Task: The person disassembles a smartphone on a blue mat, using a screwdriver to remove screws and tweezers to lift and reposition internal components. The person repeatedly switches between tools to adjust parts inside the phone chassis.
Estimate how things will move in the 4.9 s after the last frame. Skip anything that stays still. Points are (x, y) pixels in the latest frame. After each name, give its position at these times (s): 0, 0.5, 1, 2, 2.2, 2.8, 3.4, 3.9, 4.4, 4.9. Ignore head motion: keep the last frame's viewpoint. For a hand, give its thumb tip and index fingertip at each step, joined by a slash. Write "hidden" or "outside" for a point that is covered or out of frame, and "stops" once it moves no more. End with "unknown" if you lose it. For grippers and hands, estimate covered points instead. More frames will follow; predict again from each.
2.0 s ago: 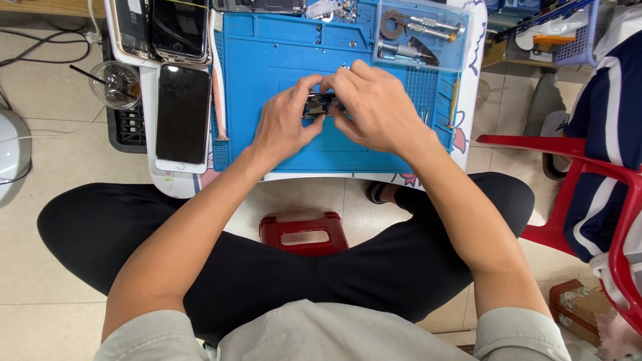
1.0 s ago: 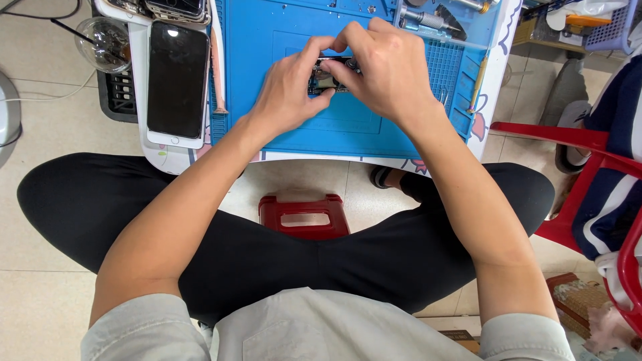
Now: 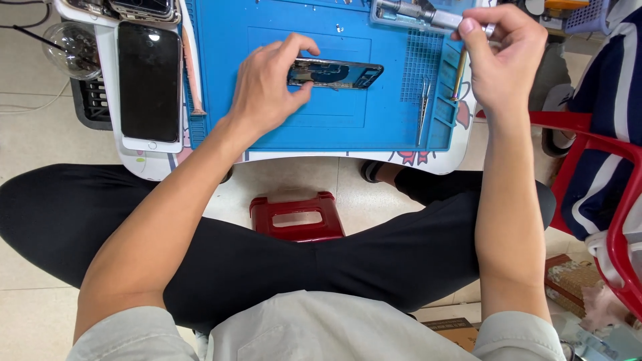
opened smartphone chassis: (333, 74) (329, 74) (328, 74) (332, 66) stops
silver precision screwdriver: (448, 22) (434, 6) stops
curved metal tweezers: (423, 111) (423, 111) (423, 111) (364, 107) (365, 100) (365, 96) (363, 98) (367, 94) (370, 93) (365, 101)
left hand: (313, 81)/(312, 53) (311, 80)/(309, 42) (305, 74)/(316, 50) (306, 60)/(331, 41) (303, 67)/(334, 40) (311, 79)/(335, 33) (307, 73)/(336, 39) (317, 64)/(320, 74) (326, 75)/(326, 83) (329, 72)/(326, 83)
right hand: (465, 17)/(461, 15) (444, 15)/(441, 8) (441, 49)/(437, 50) (360, 106)/(361, 102) (360, 100)/(360, 96) (358, 97)/(358, 93) (356, 97)/(356, 91) (358, 94)/(355, 89) (360, 94)/(357, 89) (358, 99)/(356, 94)

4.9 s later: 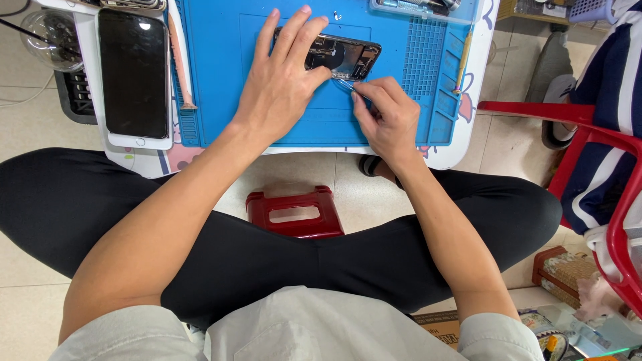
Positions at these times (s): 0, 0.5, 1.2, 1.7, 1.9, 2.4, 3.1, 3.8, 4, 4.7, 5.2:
curved metal tweezers: (364, 96) (363, 99) (363, 97) (360, 91) (362, 93) (396, 84) (473, 89) (453, 96) (456, 83) (436, 88) (435, 91)
right hand: (356, 92)/(354, 87) (357, 94)/(355, 92) (357, 89)/(356, 89) (357, 87)/(356, 87) (359, 88)/(357, 88) (398, 80)/(393, 73) (481, 104)/(482, 58) (434, 84)/(434, 78) (434, 75)/(432, 76) (419, 81)/(419, 75) (420, 82)/(417, 77)

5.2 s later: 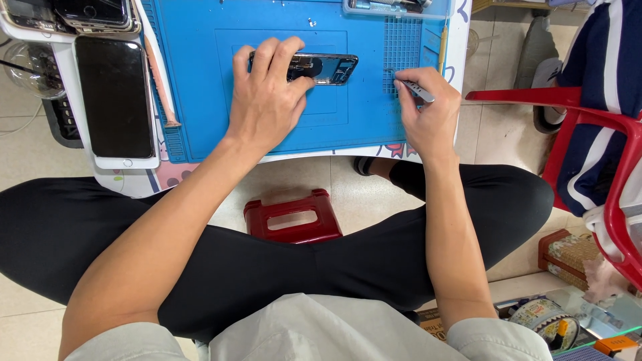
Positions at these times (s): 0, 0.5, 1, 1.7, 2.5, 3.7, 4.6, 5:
curved metal tweezers: (414, 89) (420, 88) (354, 89) (351, 88) (350, 89) (350, 89) (352, 92) (434, 77)
right hand: (400, 81)/(397, 77) (400, 80)/(398, 77) (342, 86)/(339, 89) (339, 85)/(337, 87) (338, 86)/(337, 84) (340, 86)/(338, 85) (342, 88)/(342, 85) (427, 73)/(436, 53)

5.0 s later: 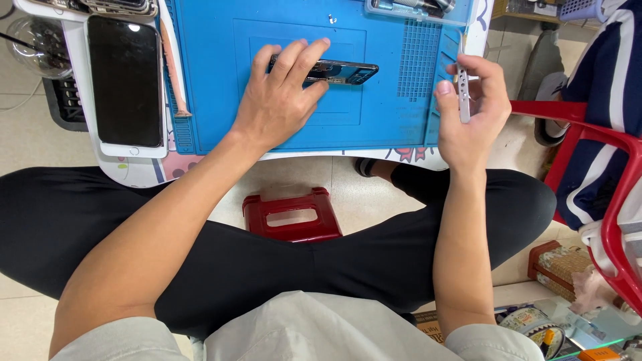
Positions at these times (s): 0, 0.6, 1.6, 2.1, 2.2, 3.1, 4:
silver precision screwdriver: (433, 2) (433, 2) outside (366, 57) (359, 62) (354, 61) (351, 62)
curved metal tweezers: (463, 85) (419, 107) (405, 129) stops
right hand: (446, 80)/(458, 60) (410, 126)/(418, 101) outside (365, 51)/(372, 56) (358, 56)/(366, 56) (356, 52)/(361, 56) (353, 53)/(360, 58)

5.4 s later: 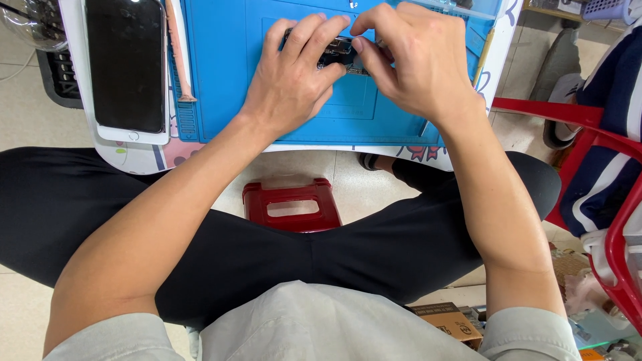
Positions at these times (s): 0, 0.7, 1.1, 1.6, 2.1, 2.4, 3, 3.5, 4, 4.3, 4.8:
opened smartphone chassis: (337, 52) (337, 51) (337, 51) (335, 51) (338, 49) (337, 49) (342, 55) (346, 56) (352, 56) (354, 62) (355, 61)
silver precision screwdriver: (364, 53) (361, 54) (361, 54) (362, 53) (364, 53) (366, 53) (357, 46) (387, 49) (487, 28) (510, 17) outside
left hand: (321, 63)/(331, 69) (323, 62)/(334, 69) (325, 63)/(335, 69) (325, 60)/(333, 69) (328, 61)/(334, 69) (328, 61)/(333, 68) (335, 61)/(338, 48) (345, 61)/(345, 32) (346, 60)/(343, 35) (337, 38)/(346, 49) (343, 40)/(363, 41)
right hand: (360, 32)/(363, 34) (365, 28)/(352, 21) (368, 27)/(353, 23) (340, 29)/(364, 32) (365, 22)/(352, 15) (365, 20)/(361, 18) (354, 31)/(359, 34) (382, 45)/(372, 28) (503, 14)/outside (524, 6)/(516, 9) outside/(517, 10)

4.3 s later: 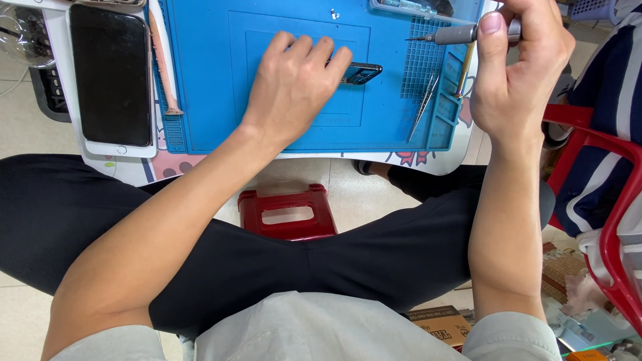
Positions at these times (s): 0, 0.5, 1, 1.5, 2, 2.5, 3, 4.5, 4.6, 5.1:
silver precision screwdriver: (463, 35) (468, 17) outside outside (429, 3) stops
curved metal tweezers: (423, 106) (423, 106) (423, 106) (423, 106) (424, 107) (360, 94) (352, 93) (349, 90) stops
left hand: (321, 50)/(329, 60) (326, 51)/(346, 52) (322, 52)/(354, 37) (292, 62)/(335, 51) (294, 61)/(324, 60) (301, 53)/(334, 29) (304, 53)/(333, 34) stops
right hand: (495, 17)/(490, 18) (497, 10)/(491, 19) outside/(488, 3) outside (421, 94)/(433, 105) (363, 95)/(358, 88) (359, 90)/(349, 85) (360, 84)/(350, 80) (360, 85)/(349, 82) (352, 89)/(349, 83)

